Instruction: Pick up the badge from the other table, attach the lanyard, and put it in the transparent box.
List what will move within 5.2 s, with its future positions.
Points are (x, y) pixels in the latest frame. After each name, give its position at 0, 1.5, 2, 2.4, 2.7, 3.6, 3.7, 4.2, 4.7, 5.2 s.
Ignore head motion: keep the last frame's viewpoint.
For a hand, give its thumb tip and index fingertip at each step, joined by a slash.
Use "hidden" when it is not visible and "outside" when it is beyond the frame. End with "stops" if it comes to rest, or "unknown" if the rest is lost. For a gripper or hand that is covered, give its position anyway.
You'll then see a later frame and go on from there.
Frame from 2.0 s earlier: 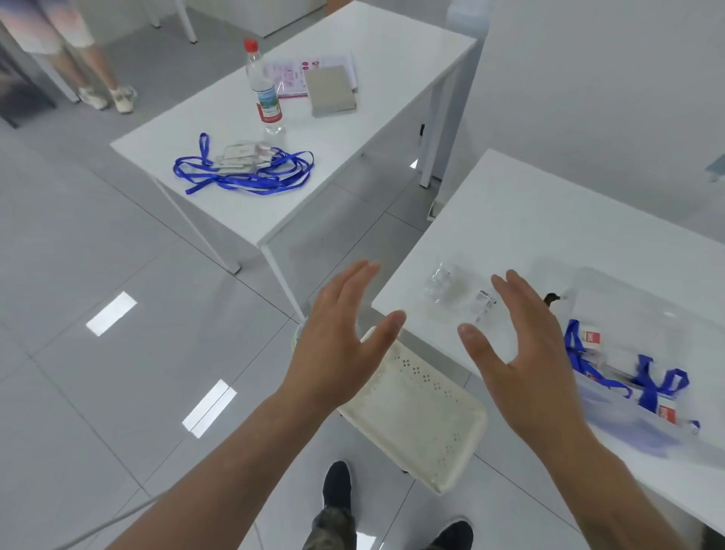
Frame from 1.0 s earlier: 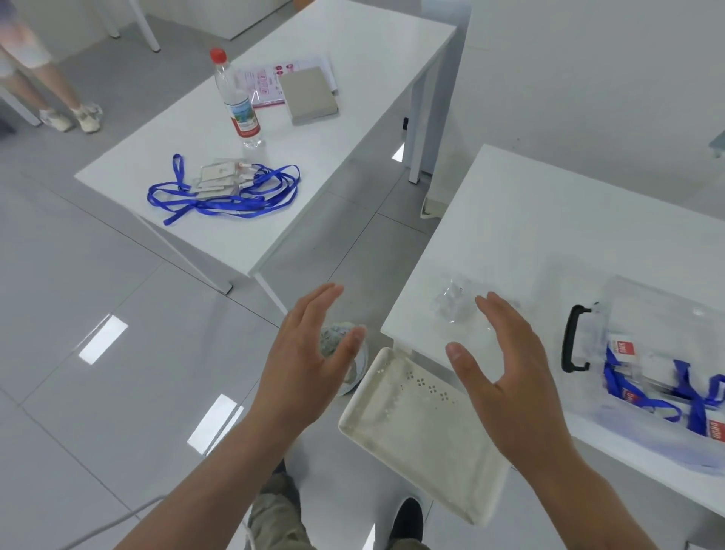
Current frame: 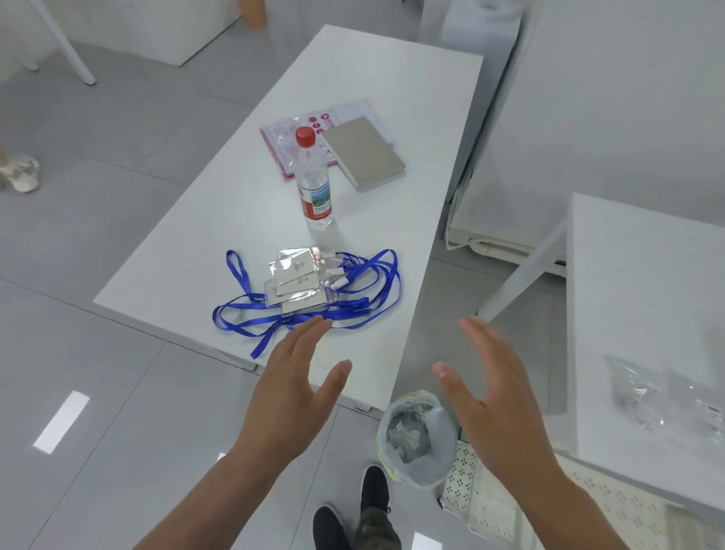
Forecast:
white ID badge with blue lanyard: (294, 265) (297, 244) (266, 183) (274, 163) (308, 134) (288, 195) (283, 209) (297, 222) (304, 247) (307, 248)
left hand: (345, 361)/(330, 316) (293, 245)/(299, 242) (256, 175)/(262, 172) (259, 146)/(265, 139) (293, 121)/(302, 123) (289, 193)/(288, 189) (292, 212)/(293, 208) (297, 216)/(295, 213) (305, 238)/(308, 231) (307, 236)/(311, 229)
right hand: (441, 367)/(457, 317) (303, 246)/(314, 222) (342, 219)/(342, 223) (370, 134)/(361, 134) (312, 172)/(298, 182) (283, 213)/(285, 234) (295, 196)/(287, 202) (290, 251)/(290, 267) (313, 229)/(331, 228) (327, 233)/(334, 240)

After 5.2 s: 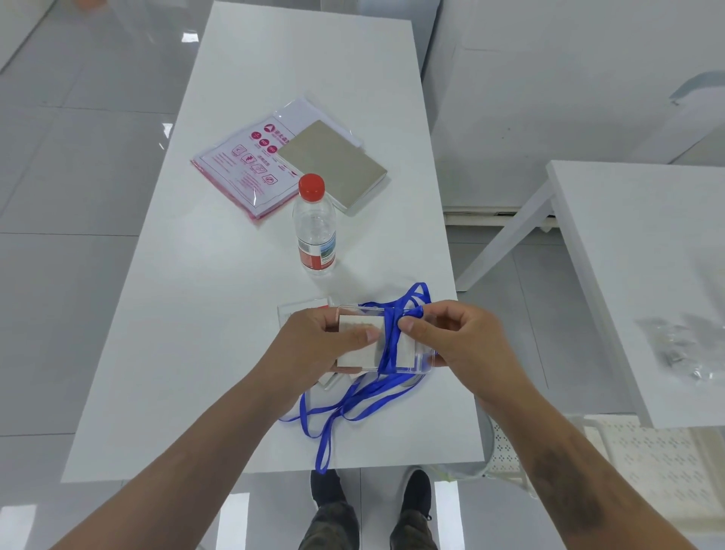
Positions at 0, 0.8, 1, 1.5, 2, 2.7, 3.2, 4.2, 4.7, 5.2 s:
white ID badge with blue lanyard: (381, 342) (577, 363) (665, 384) outside outside outside outside outside hidden hidden
left hand: (377, 329)/(374, 316) (503, 344)/(507, 342) (571, 357)/(567, 354) (635, 369)/(641, 368) outside outside outside outside (626, 452)/(577, 409) (388, 390)/(379, 367)
right hand: (403, 319)/(410, 322) (558, 334)/(560, 336) (628, 349)/(627, 350) (699, 362)/(698, 363) outside outside outside outside outside/(700, 398) (528, 410)/(518, 374)

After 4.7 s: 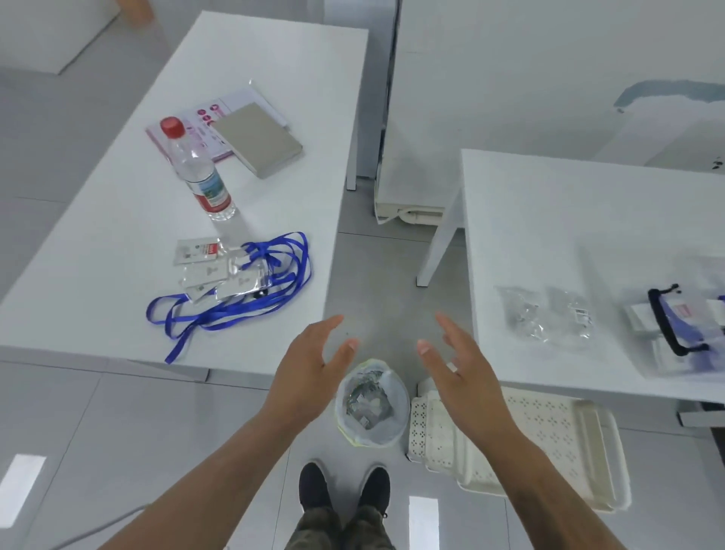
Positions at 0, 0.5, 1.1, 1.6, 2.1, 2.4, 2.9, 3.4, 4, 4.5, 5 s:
red-logo badge with blue lanyard: (201, 249) (201, 249) (215, 251) (213, 254) (205, 208) (227, 185) (203, 181) (198, 175) (203, 216) (211, 241) (246, 264)
left hand: (354, 337)/(345, 312) (217, 293)/(220, 279) (183, 261)/(201, 233) (195, 263)/(196, 232) (166, 195)/(181, 183) (198, 177)/(201, 167) (190, 171)/(201, 174) (169, 164)/(181, 159) (173, 200)/(196, 196) (198, 233)/(201, 222) (222, 250)/(231, 244)
right hand: (423, 339)/(436, 307) (305, 309)/(318, 289) (225, 265)/(241, 251) (215, 258)/(228, 247) (225, 220)/(230, 218) (210, 213)/(211, 224) (211, 167)/(198, 163) (211, 191)/(199, 198) (217, 176)/(212, 181) (200, 220)/(206, 218) (243, 249)/(259, 241)

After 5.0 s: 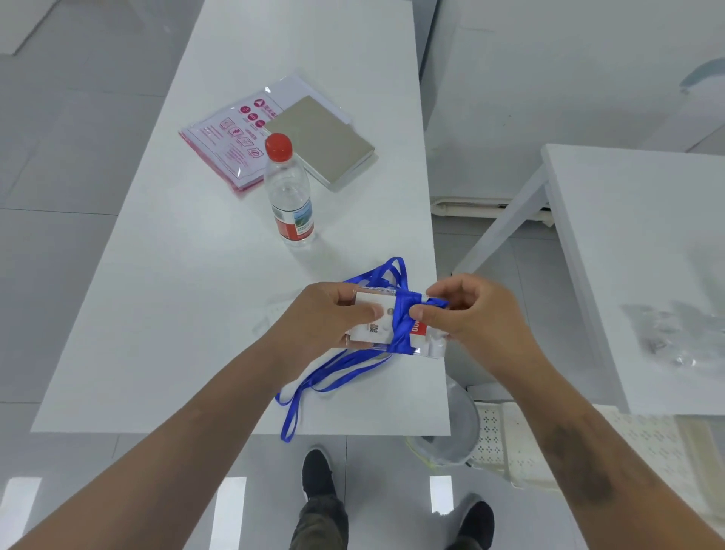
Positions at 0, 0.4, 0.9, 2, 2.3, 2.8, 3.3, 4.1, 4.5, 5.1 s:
red-logo badge with blue lanyard: (394, 321) (607, 378) outside outside outside outside outside outside hidden hidden
left hand: (380, 312)/(385, 301) (534, 356)/(533, 344) (692, 396)/(690, 388) outside outside outside outside outside/(700, 385) (573, 409)/(548, 375) (302, 346)/(302, 316)
right hand: (410, 310)/(428, 297) (576, 350)/(588, 341) outside outside outside outside outside outside (698, 423)/(675, 375) (416, 371)/(418, 339)

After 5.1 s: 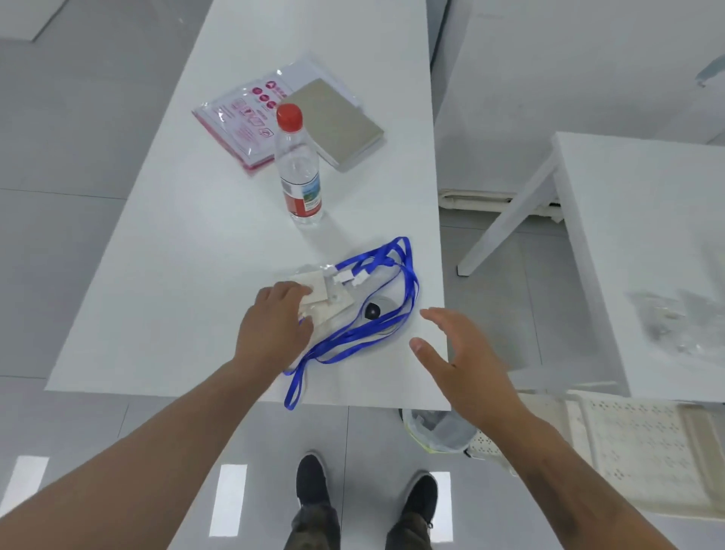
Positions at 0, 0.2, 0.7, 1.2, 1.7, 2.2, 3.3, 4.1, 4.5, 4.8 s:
white ID badge with blue lanyard: (312, 286) (313, 286) (328, 279) (332, 255) (337, 247) (342, 244) (360, 291) (715, 371) outside outside
left hand: (305, 316)/(307, 289) (304, 309)/(303, 269) (315, 304)/(319, 246) (319, 257)/(323, 253) (328, 246)/(327, 257) (324, 250)/(335, 246) (351, 290)/(350, 283) (686, 370)/(673, 358) outside outside
right hand: (416, 338)/(419, 310) (399, 328)/(403, 302) (369, 297)/(374, 266) (377, 235)/(366, 257) (339, 260)/(337, 276) (361, 269)/(353, 283) (373, 276)/(379, 268) (717, 348)/outside outside outside

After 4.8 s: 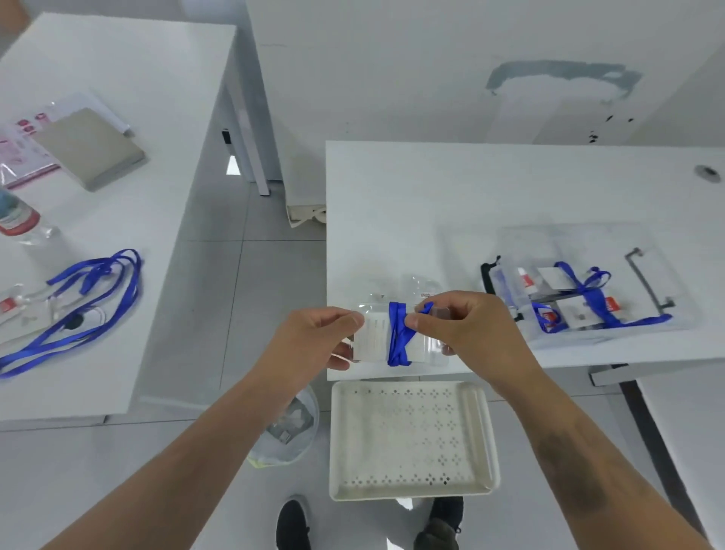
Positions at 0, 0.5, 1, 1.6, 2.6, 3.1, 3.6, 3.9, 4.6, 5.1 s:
white ID badge with blue lanyard: (394, 336) (609, 296) (594, 297) (564, 313) (575, 326) hidden hidden hidden hidden hidden
red-logo badge with blue lanyard: (7, 306) (7, 306) (7, 306) (7, 306) (7, 306) (7, 306) (7, 306) (7, 306) outside outside
left hand: (360, 318)/(368, 326) (563, 282)/(573, 276) (546, 274)/(555, 282) (568, 237)/(574, 240) (359, 325)/(349, 299) (265, 347)/(260, 319) (68, 338)/(80, 314) outside outside outside
right hand: (408, 320)/(417, 318) (607, 284)/(615, 283) (582, 285)/(586, 285) (568, 308)/(566, 294) (488, 339)/(487, 297) (381, 361)/(389, 315) (143, 355)/(181, 317) (23, 350)/(65, 320) outside/(13, 299) outside

